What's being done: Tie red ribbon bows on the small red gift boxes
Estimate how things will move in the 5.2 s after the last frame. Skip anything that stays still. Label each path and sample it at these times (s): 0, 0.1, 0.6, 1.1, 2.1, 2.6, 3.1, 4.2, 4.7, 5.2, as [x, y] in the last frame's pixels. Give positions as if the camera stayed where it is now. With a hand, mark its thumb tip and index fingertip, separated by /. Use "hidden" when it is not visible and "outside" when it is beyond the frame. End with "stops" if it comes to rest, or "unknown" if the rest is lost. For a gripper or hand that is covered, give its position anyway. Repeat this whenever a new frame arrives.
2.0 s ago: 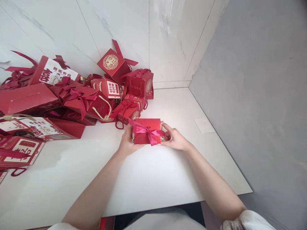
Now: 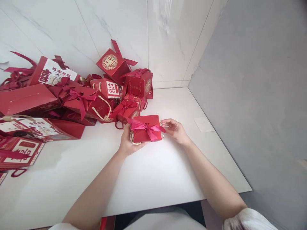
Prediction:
right hand: [162, 129]/[162, 123] [162, 130]/[162, 123] [164, 129]/[162, 123] [162, 130]/[162, 122] [163, 128]/[165, 123] [163, 127]/[164, 124] [164, 124]/[162, 124] [175, 154]/[166, 149] unknown

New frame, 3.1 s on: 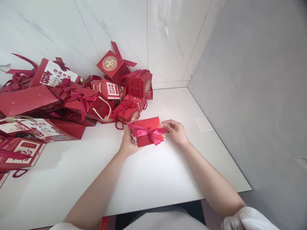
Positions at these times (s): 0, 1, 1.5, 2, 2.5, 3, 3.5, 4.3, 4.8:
small red gift box with bow and gold rope handles: [148, 132] [146, 127] [147, 126] [145, 128] [151, 132] [150, 130] [148, 129] [145, 123] [145, 123]
left hand: [149, 145]/[132, 119] [148, 139]/[134, 119] [147, 138]/[135, 120] [145, 138]/[136, 122] [135, 127]/[152, 136] [136, 127]/[154, 134] [149, 142]/[141, 124] [128, 130]/[126, 119] [126, 122]/[123, 117]
right hand: [163, 124]/[162, 124] [174, 154]/[165, 148] unknown

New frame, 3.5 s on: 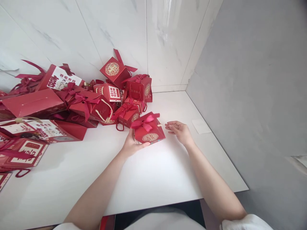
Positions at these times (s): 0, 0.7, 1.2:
left hand: [149, 143]/[141, 126] [129, 131]/[127, 120] [127, 122]/[124, 118]
right hand: [168, 124]/[168, 124] [165, 134]/[158, 133] [165, 134]/[162, 134]

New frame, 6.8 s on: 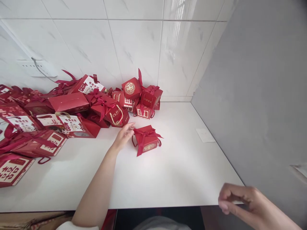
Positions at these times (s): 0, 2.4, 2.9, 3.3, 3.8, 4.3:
left hand: [135, 132]/[136, 123] [142, 130]/[142, 126] stops
right hand: [215, 196]/[222, 205] [215, 208]/[220, 228] [226, 213]/[225, 219] [245, 207]/outside [219, 154]/[204, 158] [181, 173]/[181, 156]

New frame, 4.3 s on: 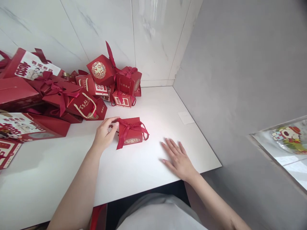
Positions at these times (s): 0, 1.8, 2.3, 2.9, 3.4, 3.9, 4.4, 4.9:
small red gift box with bow and red cord handles: [130, 131] [130, 131] [130, 131] [130, 131] [131, 135] [133, 134] stops
left hand: [118, 123]/[119, 118] [116, 123]/[116, 117] [115, 123]/[116, 117] [119, 125]/[119, 119] [121, 126]/[121, 125] [124, 130]/[127, 123] [132, 132]/[132, 132] [125, 131]/[125, 127]
right hand: [165, 158]/[164, 142] [173, 161]/[164, 164] unknown

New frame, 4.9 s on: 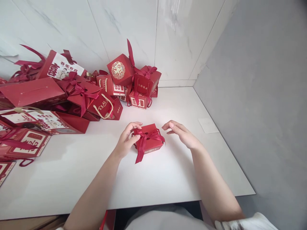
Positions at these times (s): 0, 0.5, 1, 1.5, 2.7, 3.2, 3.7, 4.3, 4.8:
small red gift box with bow and red cord handles: [149, 139] [150, 139] [149, 139] [148, 140] [149, 141] [149, 142] [148, 142] [149, 141] [152, 147]
left hand: [140, 135]/[141, 131] [141, 135]/[142, 135] [140, 132]/[143, 132] [142, 133]/[142, 136] [142, 135]/[137, 146] [143, 136]/[138, 147] [141, 136]/[134, 147] [142, 133]/[139, 135] [153, 145]/[150, 131]
right hand: [168, 124]/[164, 132] [159, 128]/[158, 130] [157, 132]/[155, 135] [158, 135]/[157, 143] [158, 134]/[154, 139] [155, 133]/[160, 142] [155, 133]/[160, 142] [159, 130]/[158, 142] [156, 130]/[159, 141]

